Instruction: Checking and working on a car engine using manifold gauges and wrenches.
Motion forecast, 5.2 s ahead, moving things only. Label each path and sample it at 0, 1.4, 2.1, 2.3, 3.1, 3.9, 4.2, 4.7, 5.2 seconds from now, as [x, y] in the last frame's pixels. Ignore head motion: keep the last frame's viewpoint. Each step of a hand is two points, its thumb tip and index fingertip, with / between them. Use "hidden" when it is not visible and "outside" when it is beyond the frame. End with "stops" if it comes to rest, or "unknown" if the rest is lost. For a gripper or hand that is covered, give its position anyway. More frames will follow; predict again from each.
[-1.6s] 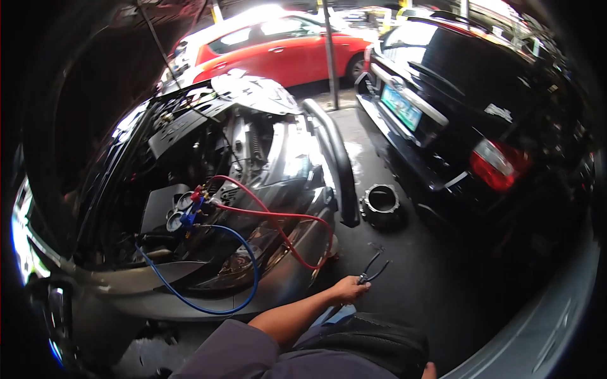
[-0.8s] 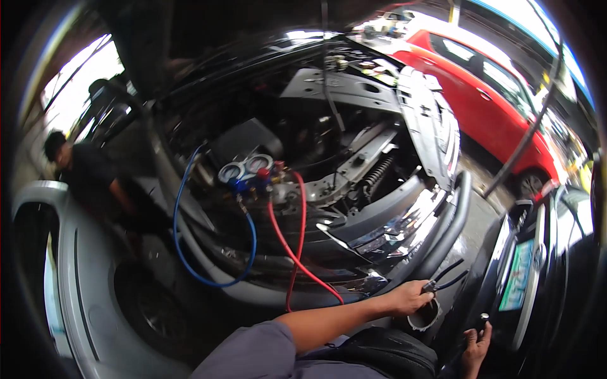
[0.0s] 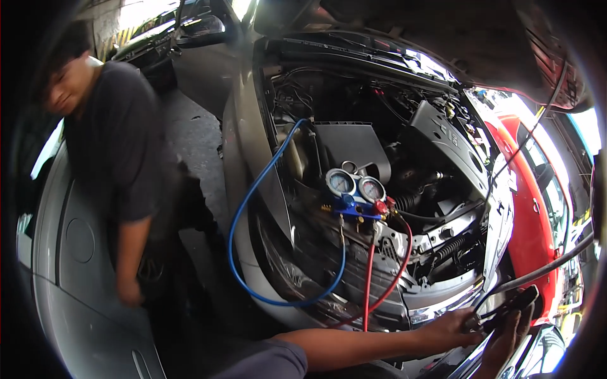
black-handled long-nose pliers: [477, 320] [329, 257] [326, 254] [325, 253] [317, 258] [319, 253] stops
black-handled screwdriver: [514, 304] [348, 241] [348, 236] [346, 235] [339, 239] [339, 238] [345, 236] [349, 233] [343, 234]
metal socket wrench: [481, 322] [329, 262] [325, 258] [324, 258] [316, 262] [318, 258] stops
gray plastic engine cover: [448, 138] [444, 144] [448, 138] [440, 115] [335, 103] stops
long gray plastic radiator cover panel: [499, 216] [499, 216] [499, 216] [499, 216] [499, 216] [499, 216] [496, 216] [505, 200] [465, 116]
left hand: [483, 336]/[480, 324] [349, 266]/[337, 269] [345, 263]/[334, 269] [343, 263]/[333, 268] [337, 265]/[326, 274] [336, 264]/[326, 266] [340, 262]/[332, 268] [342, 261]/[333, 266] [335, 261]/[328, 270]
right hand: [519, 311]/[528, 293] [482, 189]/[470, 192] [479, 173]/[474, 172] [475, 158]/[476, 154] [400, 122]/[392, 121] [497, 243]/[505, 240] [488, 270]/[491, 269] [507, 243]/[508, 245] [461, 135]/[453, 137]

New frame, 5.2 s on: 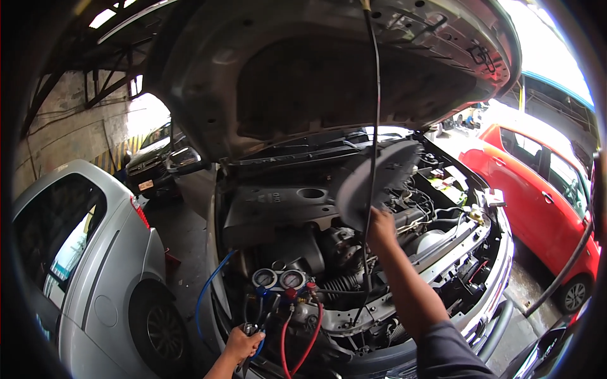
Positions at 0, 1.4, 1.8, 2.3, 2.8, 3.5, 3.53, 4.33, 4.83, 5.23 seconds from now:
black-handled long-nose pliers: [250, 326] [249, 324] [244, 331] outside outside outside outside outside outside outside
black-handled screwdriver: [268, 315] [267, 314] [262, 317] [301, 370] outside outside outside outside outside outside
metal socket wrench: [249, 330] [248, 328] [242, 333] outside outside hidden hidden hidden hidden hidden
long gray plastic radiator cover panel: [377, 180] [321, 193] stops
left hand: [264, 334]/[258, 340] [264, 331]/[260, 335] [254, 333]/[263, 335] outside outside outside outside outside outside outside
right hand: [368, 204]/[363, 209] [450, 265]/[447, 264] outside outside outside unknown

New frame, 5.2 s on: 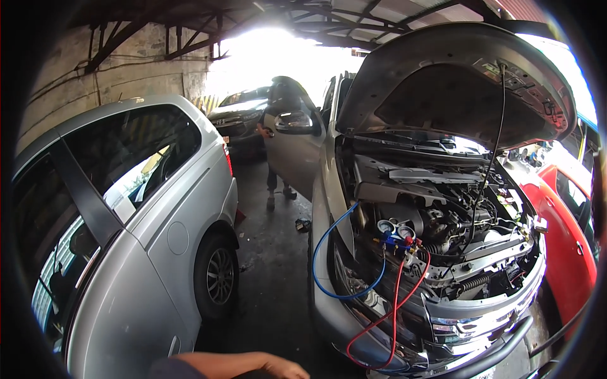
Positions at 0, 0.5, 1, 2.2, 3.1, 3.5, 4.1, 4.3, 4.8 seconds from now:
black-handled long-nose pliers: outside outside outside outside hidden hidden [526, 337] [530, 331] [537, 335]
black-handled screwdriver: [413, 372] [415, 378] outside outside hidden hidden [531, 326] [535, 321] [542, 327]
left hand: outside outside outside [441, 335]/[438, 331] [465, 309]/[458, 298] [465, 307]/[458, 297] [464, 295]/[458, 288] [461, 294]/[454, 289] [462, 296]/[453, 299]
right hand: outside outside outside outside outside [502, 374]/[498, 378] [525, 340]/[523, 345] [529, 333]/[526, 338] [535, 338]/[533, 342]

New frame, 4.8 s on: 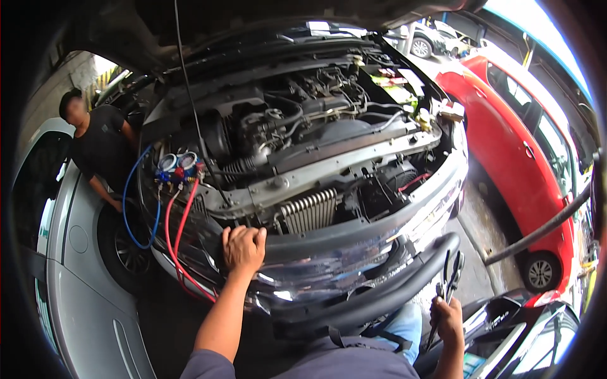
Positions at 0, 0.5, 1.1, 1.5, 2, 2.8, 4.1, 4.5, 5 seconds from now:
black-handled long-nose pliers: [444, 292] [446, 251] [424, 185] [422, 184] [424, 180] [427, 173] [404, 179] [402, 182] [404, 174]
black-handled screwdriver: [454, 280] [454, 235] [426, 173] [420, 171] [421, 166] [424, 160] [404, 166] [409, 171] [438, 154]
metal socket wrench: [440, 291] [442, 252] [424, 189] hidden hidden hidden [403, 183] [403, 187] [407, 180]
left hand: [264, 230]/[258, 234] [267, 230]/[261, 227] [341, 219]/[329, 218] [337, 223]/[332, 227] [340, 219]/[332, 227] [342, 221]/[336, 228] [415, 179]/[412, 182] [410, 176]/[415, 180] [395, 161]/[399, 165]
right hand: [439, 297]/[437, 302] [443, 259]/[443, 262] [425, 193]/[426, 194] [422, 190]/[421, 192] [425, 183]/[423, 192] [426, 176]/[426, 189] [414, 188]/[418, 197] [419, 192]/[422, 202] [438, 169]/[433, 173]

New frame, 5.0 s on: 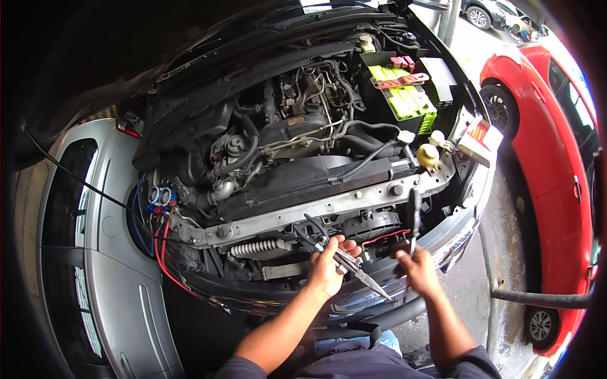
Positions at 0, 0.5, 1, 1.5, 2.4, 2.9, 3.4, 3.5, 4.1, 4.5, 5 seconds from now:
black-handled long-nose pliers: [340, 256] [365, 170] [399, 113] [405, 113] [417, 173] [424, 190] [461, 211] [455, 213] [453, 228] [453, 225] [450, 222]
black-handled screwdriver: [414, 227] [432, 202] [434, 203] [438, 202] [448, 196] [422, 163] [427, 118] [424, 106] [412, 100] [415, 99] [409, 106]
metal socket wrench: [340, 265] hidden hidden hidden [368, 126] [421, 180] hidden hidden hidden hidden hidden
left hand: [333, 239]/[344, 239] [380, 176]/[375, 172] [403, 122]/[400, 121] [418, 103]/[413, 105] [365, 100]/[371, 106] [441, 179]/[432, 178] [434, 124]/[420, 115] [427, 113]/[415, 102] [418, 105]/[407, 89] [417, 102]/[408, 88] [482, 134]/[480, 124]
right hand: [399, 253]/[396, 251] [427, 223]/[426, 222] [431, 225]/[431, 226] [433, 219]/[433, 221] [435, 218]/[432, 212] [408, 217]/[407, 215] [433, 224]/[434, 213] [432, 228]/[432, 219] [430, 234]/[430, 229] stops

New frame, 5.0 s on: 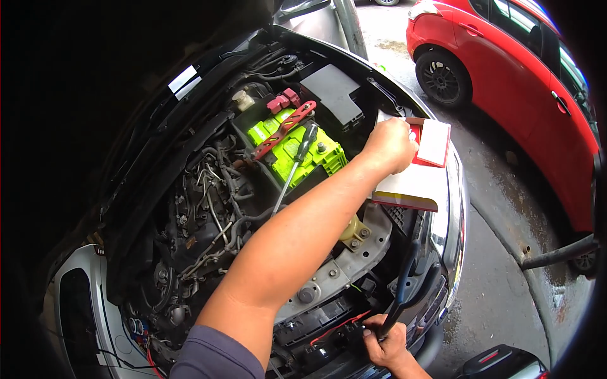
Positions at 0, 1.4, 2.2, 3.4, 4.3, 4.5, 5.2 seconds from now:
black-handled long-nose pliers: [401, 303] [303, 374] hidden hidden hidden hidden hidden
metal socket wrench: hidden hidden outside [203, 377] stops
left hand: [413, 144]/[406, 129] outside outside [207, 378]/[203, 376] stops
right hand: [368, 331]/[367, 325] outside/[296, 366] outside [202, 283]/[196, 275] [204, 261]/[197, 259] [200, 262]/[193, 262] [217, 246]/[209, 242]

